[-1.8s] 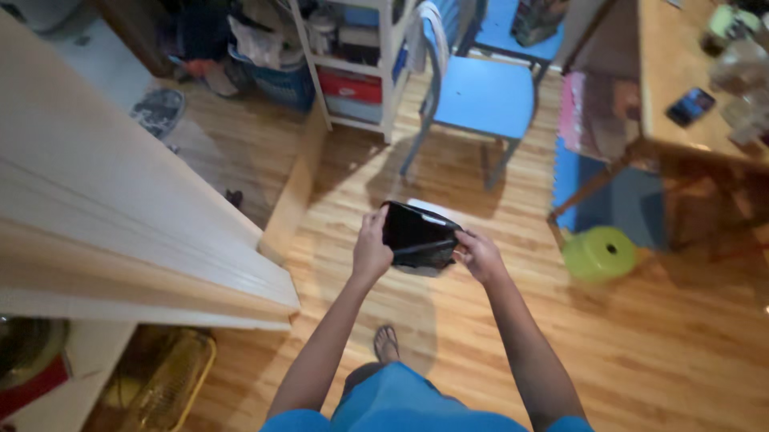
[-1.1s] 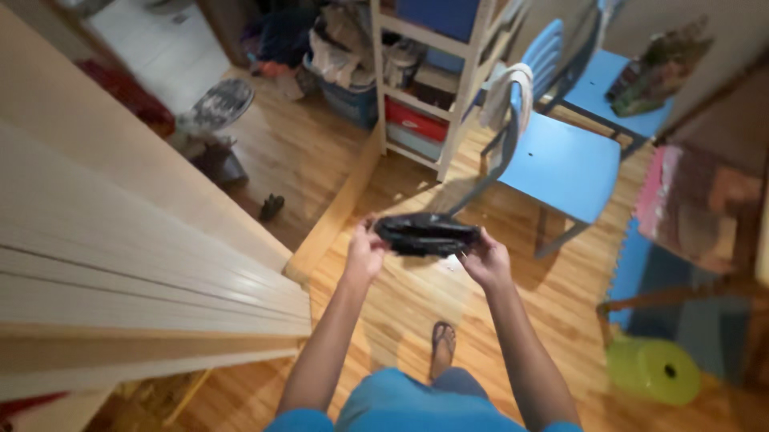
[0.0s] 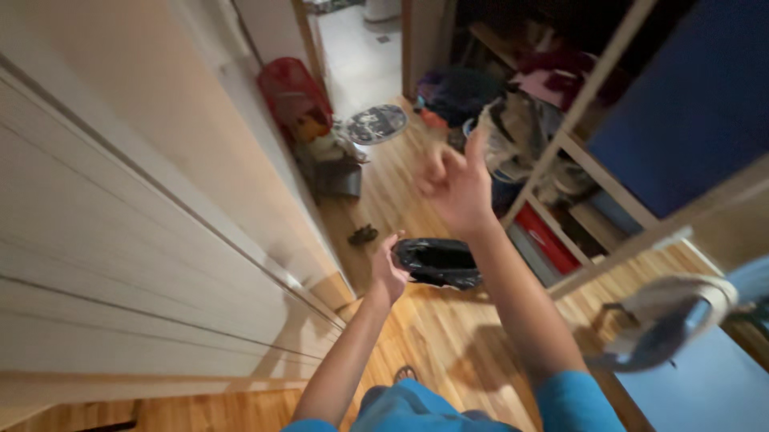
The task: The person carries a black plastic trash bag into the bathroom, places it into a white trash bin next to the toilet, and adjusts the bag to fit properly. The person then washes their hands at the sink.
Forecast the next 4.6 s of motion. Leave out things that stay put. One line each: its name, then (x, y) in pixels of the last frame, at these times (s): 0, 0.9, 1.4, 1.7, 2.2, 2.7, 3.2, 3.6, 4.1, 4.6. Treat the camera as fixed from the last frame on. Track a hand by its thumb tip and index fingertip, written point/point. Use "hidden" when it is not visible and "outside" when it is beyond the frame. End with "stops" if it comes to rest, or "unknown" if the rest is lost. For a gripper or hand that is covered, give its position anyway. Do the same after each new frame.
black plastic bag: (437, 263) (381, 230) (385, 216) (389, 197) (401, 187) (423, 190) (408, 180) (412, 175) (415, 184) (404, 187)
left hand: (393, 236)/(402, 233) (341, 213)/(354, 208) (335, 205)/(343, 198) (340, 183)/(344, 175) (350, 184)/(358, 166) (391, 203)/(394, 203) (353, 175)/(367, 171) (380, 182)/(369, 157) (379, 179)/(378, 165) (375, 186)/(378, 164)
right hand: (483, 132)/(444, 173) outside (345, 169)/(345, 151) (419, 193)/(421, 190) (454, 157)/(436, 161) (475, 157)/(465, 156) (458, 164)/(448, 162) (440, 167)/(445, 150) (453, 166)/(448, 158) (432, 170)/(429, 166)

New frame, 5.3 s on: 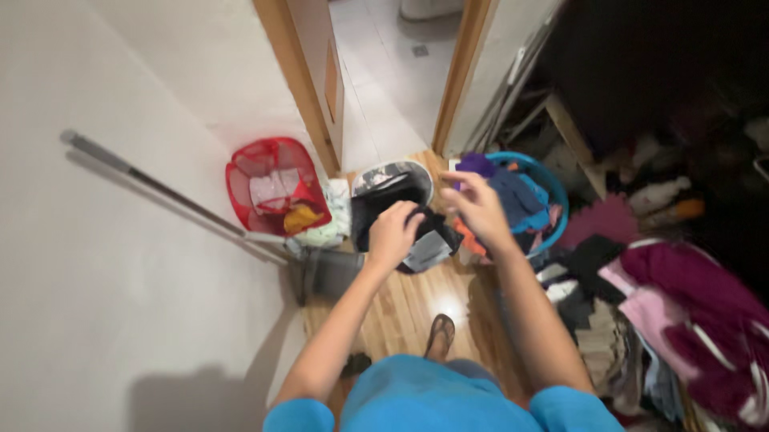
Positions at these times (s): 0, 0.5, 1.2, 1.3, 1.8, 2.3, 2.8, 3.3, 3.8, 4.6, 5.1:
black plastic bag: (415, 228) (376, 189) (352, 114) (356, 106) (365, 37) (360, 8) outside outside outside outside outside
left hand: (422, 216)/(418, 209) (352, 183)/(349, 168) (314, 73)/(316, 69) (332, 80)/(321, 58) (346, 8)/(340, 4) outside outside outside outside outside outside
right hand: (449, 195)/(447, 180) (446, 172)/(447, 183) (418, 123)/(415, 127) (423, 116)/(421, 120) (429, 59)/(422, 59) (423, 17)/(425, 15) outside outside outside outside outside

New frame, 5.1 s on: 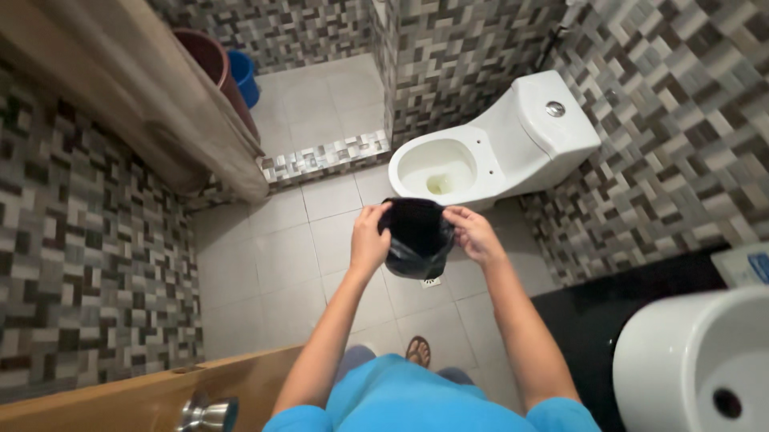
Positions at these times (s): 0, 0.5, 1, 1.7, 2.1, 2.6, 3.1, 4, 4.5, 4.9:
black plastic bag: (417, 236) (421, 186) (377, 133) (389, 63) (416, 39) (433, 27) (444, 41) (453, 33) (448, 32) (441, 42)
left hand: (383, 228)/(390, 202) (375, 183)/(383, 150) (347, 133)/(355, 109) (357, 59)/(349, 38) (397, 40)/(405, 18) (418, 28)/(428, 2) (420, 29)/(431, 10) (432, 13)/(436, 19) outside/(433, 0) (426, 14)/(430, 1)
right hand: (448, 215)/(447, 213) (455, 151)/(457, 148) (422, 105)/(415, 107) (438, 41)/(443, 40) (453, 24)/(456, 26) (454, 40)/(454, 54) (472, 63)/(471, 65) (495, 37)/(489, 38) (499, 42)/(487, 48) (478, 49)/(489, 51)

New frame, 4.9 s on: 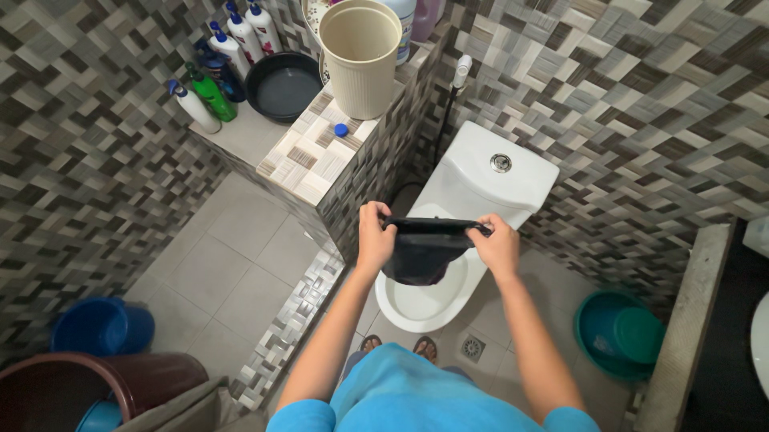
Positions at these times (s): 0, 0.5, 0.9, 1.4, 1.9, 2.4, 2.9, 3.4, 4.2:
black plastic bag: (428, 246) (436, 237) (432, 227) (430, 233) (434, 227) (441, 226) (447, 218) (444, 207) (429, 196)
left hand: (390, 228)/(386, 214) (398, 233)/(408, 210) (406, 251)/(419, 203) (401, 245)/(407, 205) (405, 248)/(412, 200) (411, 250)/(413, 201) (428, 238)/(417, 192) (414, 222)/(417, 184) (408, 184)/(426, 165)
right hand: (471, 229)/(481, 223) (468, 225)/(475, 219) (439, 242)/(437, 226) (442, 263)/(444, 216) (457, 243)/(457, 220) (456, 243)/(473, 206) (449, 235)/(474, 195) (465, 215)/(478, 180) (394, 233)/(429, 200)

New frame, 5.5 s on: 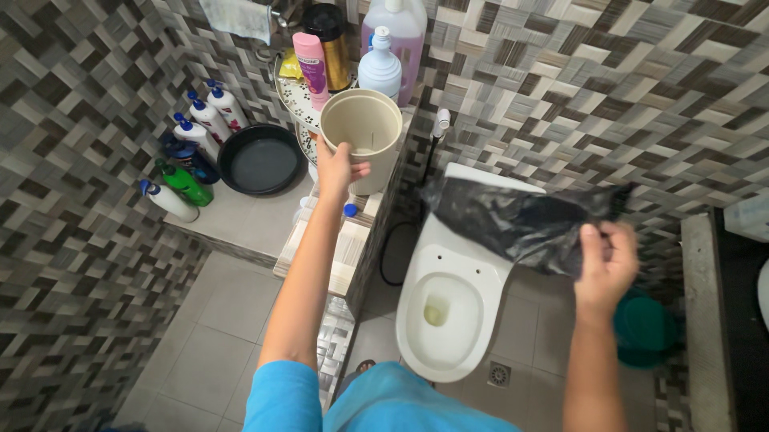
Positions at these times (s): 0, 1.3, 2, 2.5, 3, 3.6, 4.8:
black plastic bag: (529, 222) (436, 133) (418, 73) (409, 74) (384, 78) (380, 79) (387, 104)
cream ribbed trash bin: (362, 137) (370, 185) (373, 176) (379, 178) (376, 178) stops
left hand: (347, 145)/(326, 128) (355, 172)/(325, 135) (358, 158)/(328, 107) (356, 155)/(349, 126) (326, 137)/(328, 110) (347, 139)/(329, 108) (351, 124)/(369, 100)
right hand: (587, 230)/(593, 230) (529, 112)/(533, 111) (482, 16)/(489, 11) outside outside outside (415, 123)/(420, 120)

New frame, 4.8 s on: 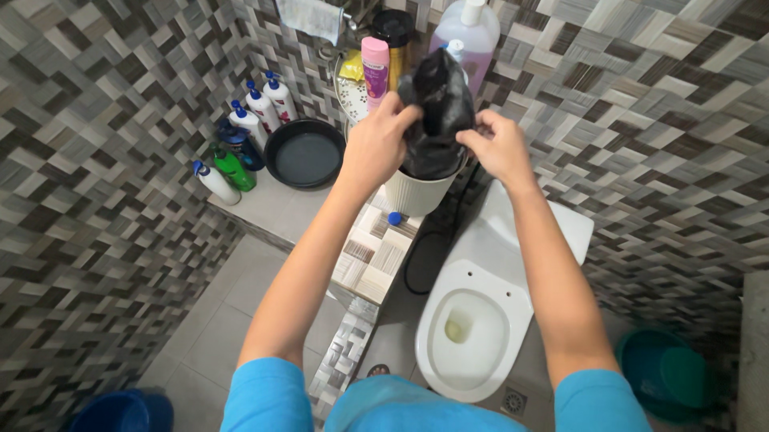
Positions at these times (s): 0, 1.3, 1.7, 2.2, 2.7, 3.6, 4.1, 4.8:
black plastic bag: (435, 114) (444, 117) (439, 123) (438, 189) (440, 184) (409, 178) (415, 175) (416, 170)
cream ribbed trash bin: (421, 190) (421, 190) (423, 197) (418, 145) (420, 145) (401, 133) stops
left hand: (398, 132)/(419, 110) (443, 174)/(439, 158) (396, 166)/(388, 149) (389, 188)/(380, 147) (390, 191)/(383, 145) (355, 178)/(360, 165) (452, 175)/(444, 165) (422, 188)/(419, 190)
right hand: (460, 134)/(464, 131) (472, 120)/(472, 106) (475, 160)/(464, 156) (487, 166)/(485, 152) (445, 192)/(442, 181) (442, 165)/(438, 144) (451, 178)/(448, 152) (449, 168)/(444, 150)

